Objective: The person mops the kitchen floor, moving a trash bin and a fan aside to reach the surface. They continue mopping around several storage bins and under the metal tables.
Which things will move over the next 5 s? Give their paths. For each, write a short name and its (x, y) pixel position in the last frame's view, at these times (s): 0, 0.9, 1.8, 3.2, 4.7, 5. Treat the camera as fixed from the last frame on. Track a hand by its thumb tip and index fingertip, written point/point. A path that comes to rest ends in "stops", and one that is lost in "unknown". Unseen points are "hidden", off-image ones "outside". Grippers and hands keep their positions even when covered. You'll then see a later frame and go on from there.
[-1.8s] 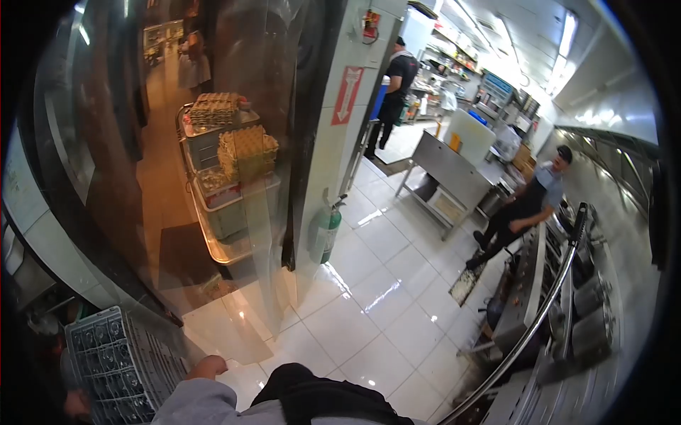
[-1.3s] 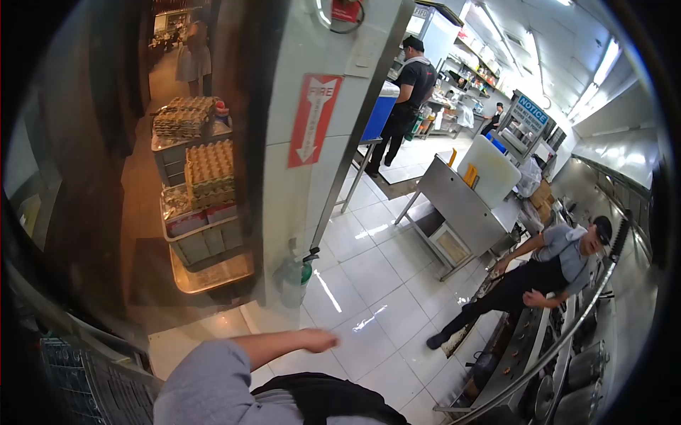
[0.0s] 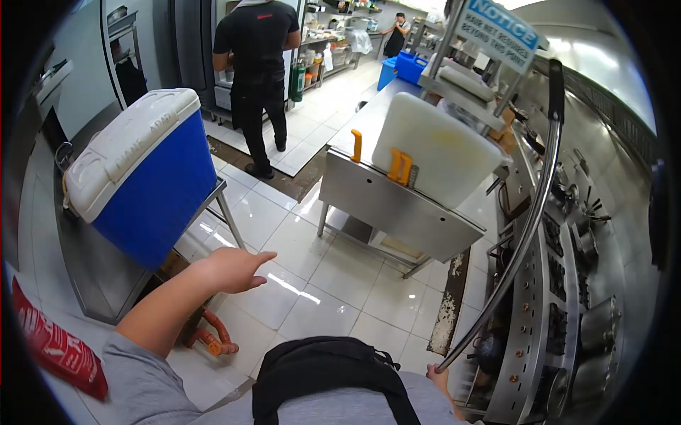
mop with metal handle and green clamp: (460, 347) (320, 153) (330, 107) (344, 118) (342, 72) (341, 67)
left hand: (261, 279)/(273, 251) (225, 304)/(224, 306) (231, 191)/(229, 195) (265, 76)/(267, 76) (337, 72)/(340, 75) (337, 78)/(339, 78)
right hand: (428, 363)/(428, 372) (305, 157)/(309, 164) (323, 103)/(322, 107) (345, 114)/(341, 119) (350, 45)/(347, 47) (346, 27)/(346, 29)

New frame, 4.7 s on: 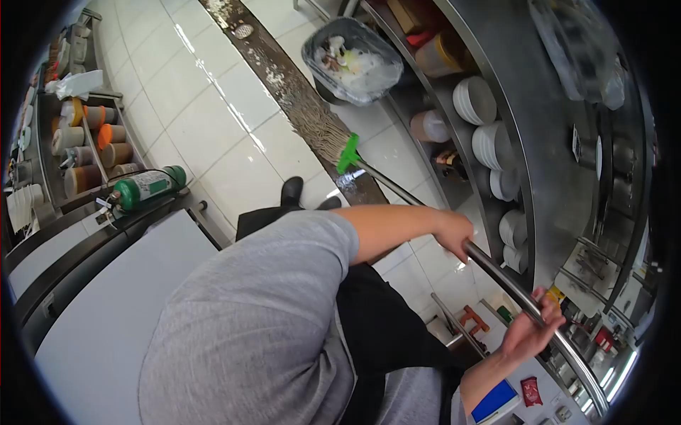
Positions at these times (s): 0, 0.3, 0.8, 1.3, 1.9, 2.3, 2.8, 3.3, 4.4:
mop with metal handle and green clamp: (442, 224) (454, 245) (469, 264) (474, 276) (469, 272) (470, 273) (468, 263) (455, 210) (549, 360)
left hand: (458, 263)/(463, 248) (453, 251)/(449, 243) (475, 274)/(472, 266) (472, 284)/(467, 278) (468, 285)/(465, 276) (470, 285)/(466, 280) (455, 275)/(446, 264) (408, 240)/(415, 227) (420, 176)/(429, 169)
right hand: (565, 317)/(552, 315) (587, 388)/(582, 382) (590, 387)/(579, 393) (576, 397)/(572, 392) (577, 399)/(570, 396) (577, 390)/(570, 395) (575, 369)/(562, 378) (572, 335)/(565, 336) (542, 384)/(535, 381)

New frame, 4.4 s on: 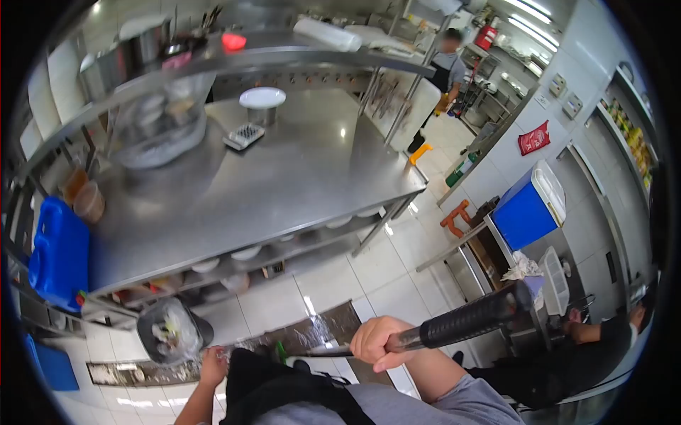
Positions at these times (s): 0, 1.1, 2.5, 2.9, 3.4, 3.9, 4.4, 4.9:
mop with metal handle and green clamp: (346, 348) (334, 323) (272, 366) outside (213, 313) (226, 273) (255, 375) (216, 296)
left hand: (226, 357)/(223, 348) (370, 245)/(367, 236) (349, 280)/(348, 265) (271, 414)/(278, 357) (251, 248)/(262, 223) (250, 165)/(257, 158) (237, 297)/(249, 253) (237, 208)/(248, 185)
right hand: (374, 368)/(393, 350) (334, 289)/(337, 241) (451, 113)/(421, 50) (551, 176)/(557, 135) (604, 316)/(608, 317) (606, 325)/(612, 322) (586, 300)/(597, 281) (630, 313)/(643, 296)

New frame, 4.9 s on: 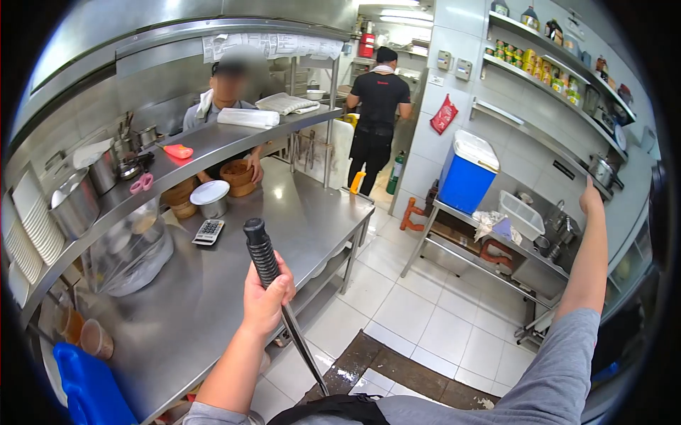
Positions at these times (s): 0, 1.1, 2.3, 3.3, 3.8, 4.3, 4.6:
mop with metal handle and green clamp: (297, 336) (330, 352) (340, 350) (350, 378) (365, 375) (321, 398) (288, 397)
left hand: (287, 273)/(281, 258) (314, 316)/(294, 295) (366, 330)/(355, 319) (235, 389)/(234, 384) outside outside outside
right hand: (586, 191)/(590, 172) (493, 168)/(499, 150) (374, 268)/(349, 253) (458, 260)/(465, 273) (481, 243)/(486, 255) (411, 352)/(414, 352) (388, 372)/(399, 346)

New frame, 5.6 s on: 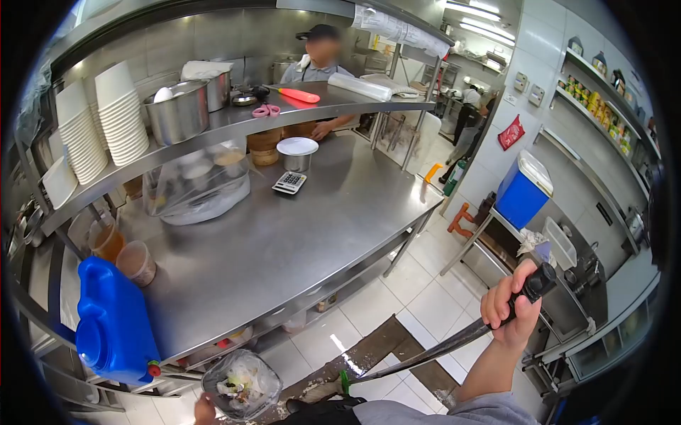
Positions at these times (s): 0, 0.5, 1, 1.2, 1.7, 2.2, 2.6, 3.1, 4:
mop with metal handle and green clamp: (426, 356) (461, 374) (412, 365) (408, 360) (389, 361) (348, 368) (380, 372) (365, 353) (381, 336)
left hand: (209, 397)/(210, 394) (233, 419)/(229, 417) outside (217, 401)/(208, 396) outside (234, 395)/(232, 393) outside (265, 416)/(262, 415) (281, 417)/(279, 418)
right hand: (526, 298)/(518, 284) (550, 314)/(540, 298) (401, 355)/(410, 359) (406, 345)/(413, 350) (428, 329)/(434, 336) (377, 354)/(387, 359) (412, 349)/(421, 354) (396, 336)/(403, 341) (401, 298)/(409, 304)

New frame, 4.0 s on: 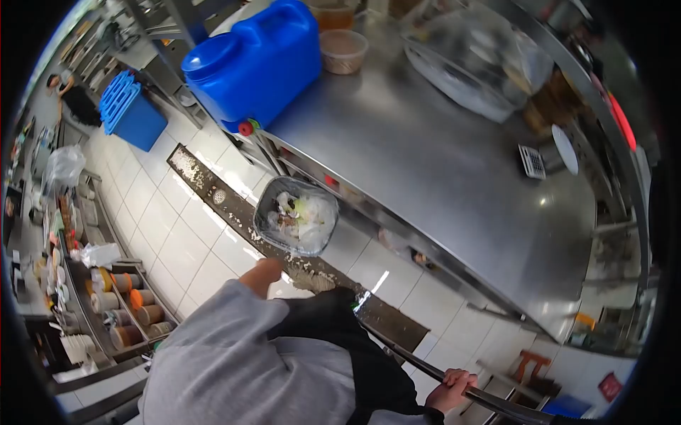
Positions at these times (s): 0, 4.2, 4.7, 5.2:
mop with metal handle and green clamp: (415, 361) (48, 144) (53, 131) (58, 111)
left hand: (277, 272)/(276, 269) (61, 137)/(61, 142) (66, 128)/(65, 128) (71, 110)/(70, 111)
right hand: (468, 370)/(460, 380) (43, 111)/(44, 109) (38, 109)/(40, 108) (52, 93)/(54, 92)

